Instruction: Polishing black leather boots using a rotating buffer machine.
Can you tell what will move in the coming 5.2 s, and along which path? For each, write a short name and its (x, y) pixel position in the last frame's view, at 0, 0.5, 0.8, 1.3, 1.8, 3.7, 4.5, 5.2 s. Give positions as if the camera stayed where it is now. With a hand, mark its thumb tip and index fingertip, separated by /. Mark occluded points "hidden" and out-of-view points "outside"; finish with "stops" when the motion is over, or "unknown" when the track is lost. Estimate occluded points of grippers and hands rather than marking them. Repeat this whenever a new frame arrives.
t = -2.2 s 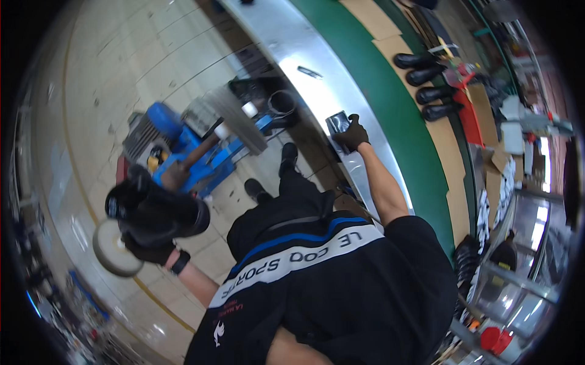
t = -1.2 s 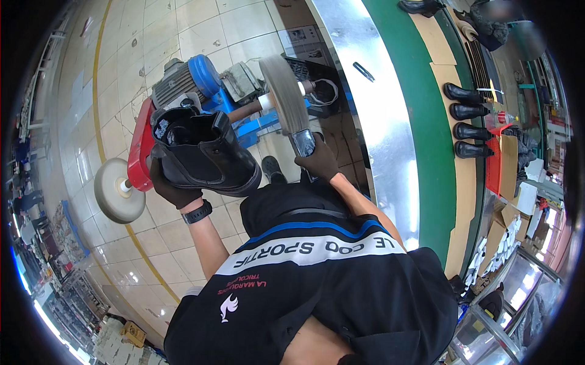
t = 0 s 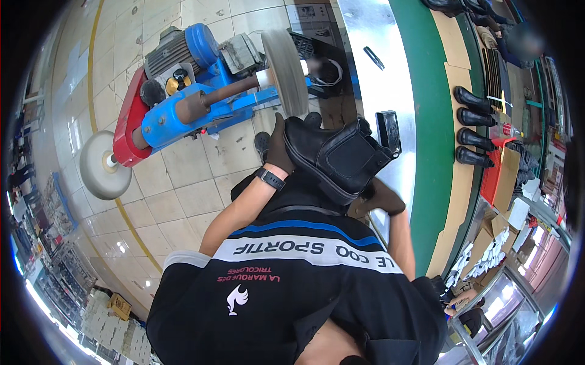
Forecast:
black leather ankle boot: (336, 157) (321, 132) (319, 137) (286, 137) (327, 137) (296, 147) (313, 155) (323, 140)
left hand: (280, 113)/(305, 117) (273, 94)/(298, 96) (274, 97)/(298, 101) (281, 112)/(308, 114) (281, 105)/(291, 104) (271, 119)/(270, 119) (299, 139)/(306, 127) (305, 125)/(312, 119)
right hand: (359, 200)/(352, 164) (313, 161)/(316, 142) (316, 160)/(315, 151) (302, 159)/(301, 120) (321, 149)/(314, 142) (302, 131)/(288, 135) (328, 176)/(325, 139) (342, 137)/(336, 130)

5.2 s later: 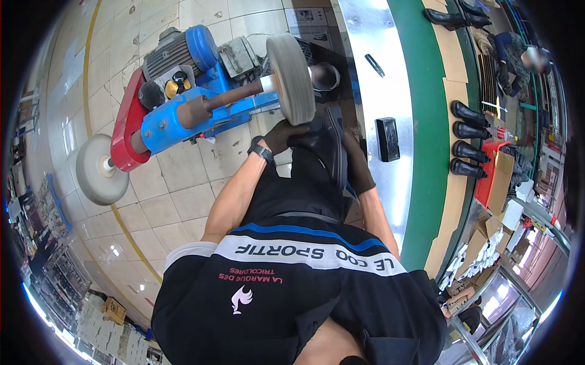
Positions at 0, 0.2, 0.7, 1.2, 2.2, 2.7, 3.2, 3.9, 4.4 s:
black leather ankle boot: (323, 146) (322, 142) (294, 140) (282, 132) (479, 93) (466, 97) stops
black leather ankle boot: (445, 18) (445, 18) (445, 18) (445, 18) (445, 18) (445, 18) (462, 45) (476, 57) (449, 135)
left hand: (304, 132)/(311, 125) (301, 140)/(307, 130) (273, 132)/(279, 130) (257, 133)/(265, 125) (331, 95)/(327, 99) (340, 110)/(328, 112) (317, 129)/(299, 118) (382, 96)/(371, 63) (407, 90)/(396, 69)
right hand: (342, 144)/(335, 136) (339, 157)/(342, 133) (317, 137)/(304, 128) (301, 118)/(290, 121) (446, 96)/(445, 93) (418, 45)/(417, 46) (433, 16)/(440, 15) (482, 64)/(482, 64) (458, 182)/(464, 164)

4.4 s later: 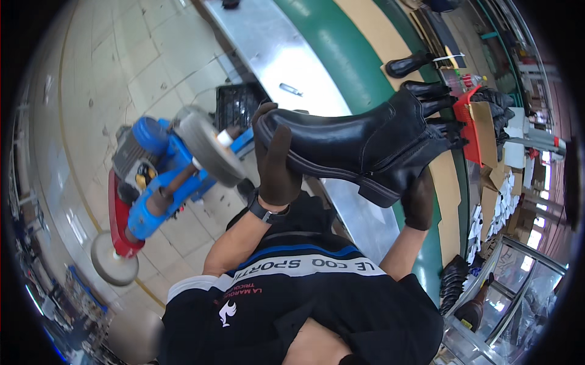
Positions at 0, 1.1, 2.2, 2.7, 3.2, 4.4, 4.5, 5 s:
black leather ankle boot: (356, 146) (267, 190) (276, 195) (240, 200) (250, 181) (266, 187) (265, 200) (254, 199)
left hand: (283, 130)/(278, 105) (220, 167)/(235, 158) (227, 175)/(251, 165) (208, 178)/(203, 182) (256, 145)/(243, 140) (237, 167)/(248, 162) (233, 177)/(246, 173) (225, 187)/(238, 182)
right hand: (408, 178)/(415, 150) (269, 203)/(266, 197) (282, 219)/(280, 201) (271, 181)/(262, 191) (253, 223)/(256, 191) (260, 183)/(249, 190) (260, 189)/(250, 196) (254, 231)/(266, 183)

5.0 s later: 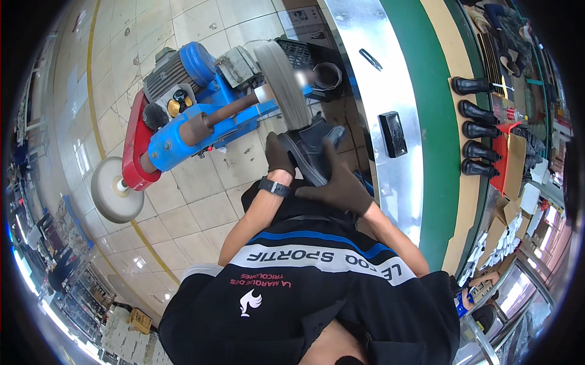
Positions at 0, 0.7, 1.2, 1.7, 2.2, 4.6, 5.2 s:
black leather ankle boot: (311, 151) (311, 161) (327, 162) (326, 146) (315, 155) (309, 138) (388, 180)
left hand: (272, 133)/(287, 132) (307, 155)/(310, 139) (299, 140)/(309, 133) (286, 111)/(309, 115) (279, 129)/(294, 131) (279, 145)/(286, 138) (348, 113)/(359, 103)
right hand: (305, 184)/(328, 138) (329, 197)/(328, 150) (350, 183)/(333, 169) (341, 146)/(343, 132) (337, 147)/(325, 147) (315, 150)/(312, 134) (430, 199)/(379, 177)

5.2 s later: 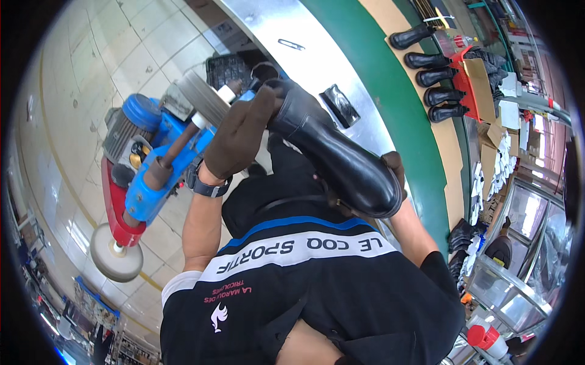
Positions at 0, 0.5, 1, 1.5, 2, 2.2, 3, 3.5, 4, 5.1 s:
black leather ankle boot: (334, 153) (378, 109) (363, 83) (347, 67) (361, 71) (374, 51) (371, 18) (412, 31) (402, 28) (402, 28)
left hand: (266, 108)/(277, 94) (286, 71)/(288, 45) (271, 113)/(276, 84) (270, 115)/(259, 76) (290, 92)/(287, 58) (290, 71)/(289, 45) (290, 32)/(280, 26) (257, 71)/(254, 67) (283, 67)/(281, 66) (289, 113)/(282, 85)
right hand: (386, 156)/(328, 154) (365, 148)/(313, 118) (424, 112)/(378, 96) (408, 122)/(366, 109) (348, 148)/(320, 119) (359, 132)/(326, 101) (343, 42)/(330, 52) (402, 30)/(412, 41) (323, 80)/(327, 72) (322, 56)/(327, 54)

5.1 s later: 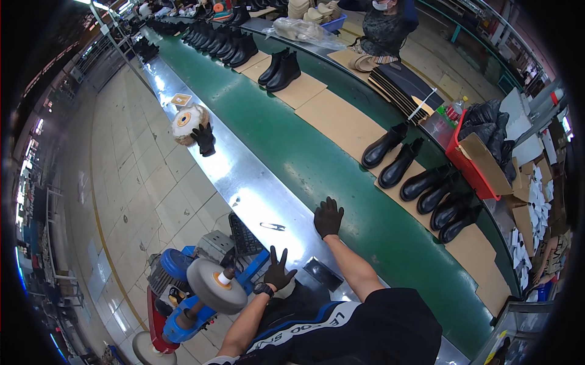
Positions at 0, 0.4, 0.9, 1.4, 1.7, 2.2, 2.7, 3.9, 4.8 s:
left hand: (295, 272)/(285, 248) (294, 274)/(282, 249) (290, 276)/(281, 250) (284, 275)/(267, 236) (282, 277)/(275, 238) (277, 268)/(257, 223) (272, 257)/(262, 220) (273, 243)/(270, 223) (277, 258)/(255, 218)
right hand: (317, 210)/(322, 204) (317, 210)/(321, 204) (316, 210)/(321, 204) (345, 245)/(346, 239) (379, 289)/(391, 283) (384, 293)/(394, 289) (383, 292)/(394, 288) (377, 293)/(388, 289) (384, 290)/(393, 288)

